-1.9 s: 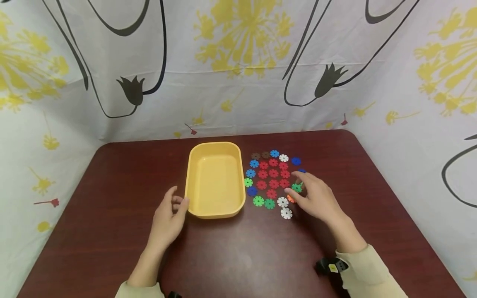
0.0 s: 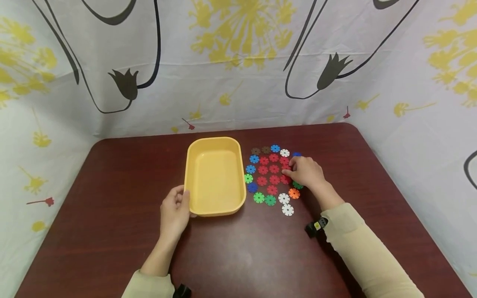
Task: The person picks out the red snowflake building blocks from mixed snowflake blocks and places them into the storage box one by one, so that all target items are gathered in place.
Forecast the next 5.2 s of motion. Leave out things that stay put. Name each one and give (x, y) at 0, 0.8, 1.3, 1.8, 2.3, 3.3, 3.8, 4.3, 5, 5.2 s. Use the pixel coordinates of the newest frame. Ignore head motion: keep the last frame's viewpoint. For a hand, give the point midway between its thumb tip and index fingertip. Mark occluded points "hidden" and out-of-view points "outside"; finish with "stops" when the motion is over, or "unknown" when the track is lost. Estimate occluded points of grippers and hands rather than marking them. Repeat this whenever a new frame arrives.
red snowflake block: (286, 168) (286, 168) (287, 167) (284, 162) (272, 155) (233, 150) (221, 151) (213, 153) (207, 153) (207, 153)
right hand: (291, 169) (292, 169) (290, 168) (288, 164) (275, 156) (236, 151) (223, 153) (215, 155) (210, 156) (209, 156)

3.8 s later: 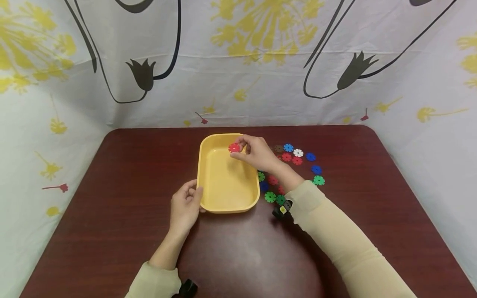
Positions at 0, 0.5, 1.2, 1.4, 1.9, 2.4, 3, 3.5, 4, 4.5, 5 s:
red snowflake block: (235, 148) (226, 149) (221, 150) (220, 149) (216, 152) (217, 155) stops
right hand: (236, 150) (228, 151) (223, 153) (222, 152) (219, 154) (220, 155) (225, 148) (256, 143) (276, 155) (291, 169) (298, 178)

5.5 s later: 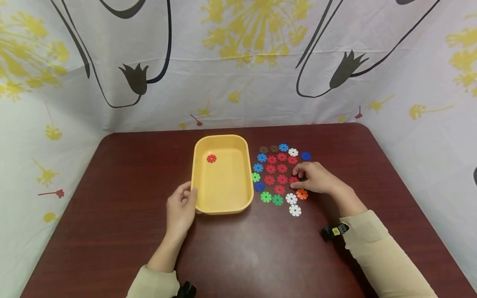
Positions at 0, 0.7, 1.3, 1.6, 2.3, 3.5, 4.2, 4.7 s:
red snowflake block: (294, 181) (294, 179) (294, 174) (294, 173) (286, 158) (251, 156) (233, 157) (222, 159)
right hand: (297, 182) (299, 181) (297, 175) (297, 174) (288, 161) (252, 158) (234, 159) (223, 161)

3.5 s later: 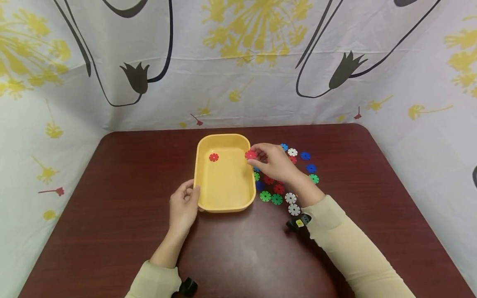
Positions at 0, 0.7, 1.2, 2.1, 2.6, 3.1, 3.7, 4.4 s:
red snowflake block: (250, 155) (232, 156) (222, 158) (214, 159) (213, 160) (215, 164) stops
right hand: (252, 157) (234, 158) (223, 161) (216, 162) (215, 162) (217, 165) (212, 159) (239, 147)

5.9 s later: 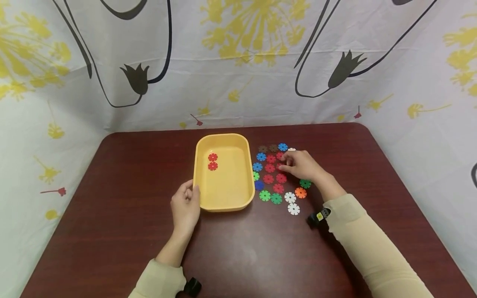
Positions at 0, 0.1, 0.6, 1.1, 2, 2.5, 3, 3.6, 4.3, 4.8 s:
red snowflake block: (281, 167) (281, 167) (283, 166) (284, 168) (285, 166) (281, 157) (258, 152) (231, 159) (216, 164) (212, 167)
right hand: (285, 165) (285, 167) (287, 168) (288, 170) (287, 168) (283, 160) (260, 154) (232, 161) (218, 167) (214, 170)

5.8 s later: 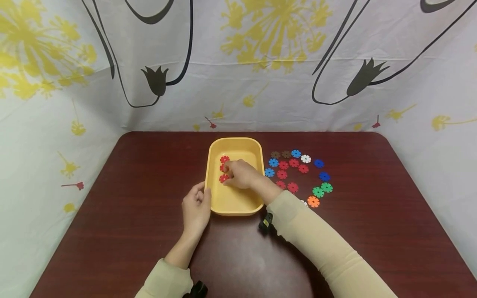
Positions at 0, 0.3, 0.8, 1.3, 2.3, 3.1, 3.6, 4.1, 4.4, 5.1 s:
red snowflake block: (293, 187) (293, 187) (293, 187) (293, 187) (293, 187) (293, 187) (294, 183) (295, 182) (297, 182) (292, 169)
right hand: (228, 178) (229, 174) (236, 162) (253, 157) (281, 169) (296, 181) (297, 183) (300, 183) (299, 183) (292, 172)

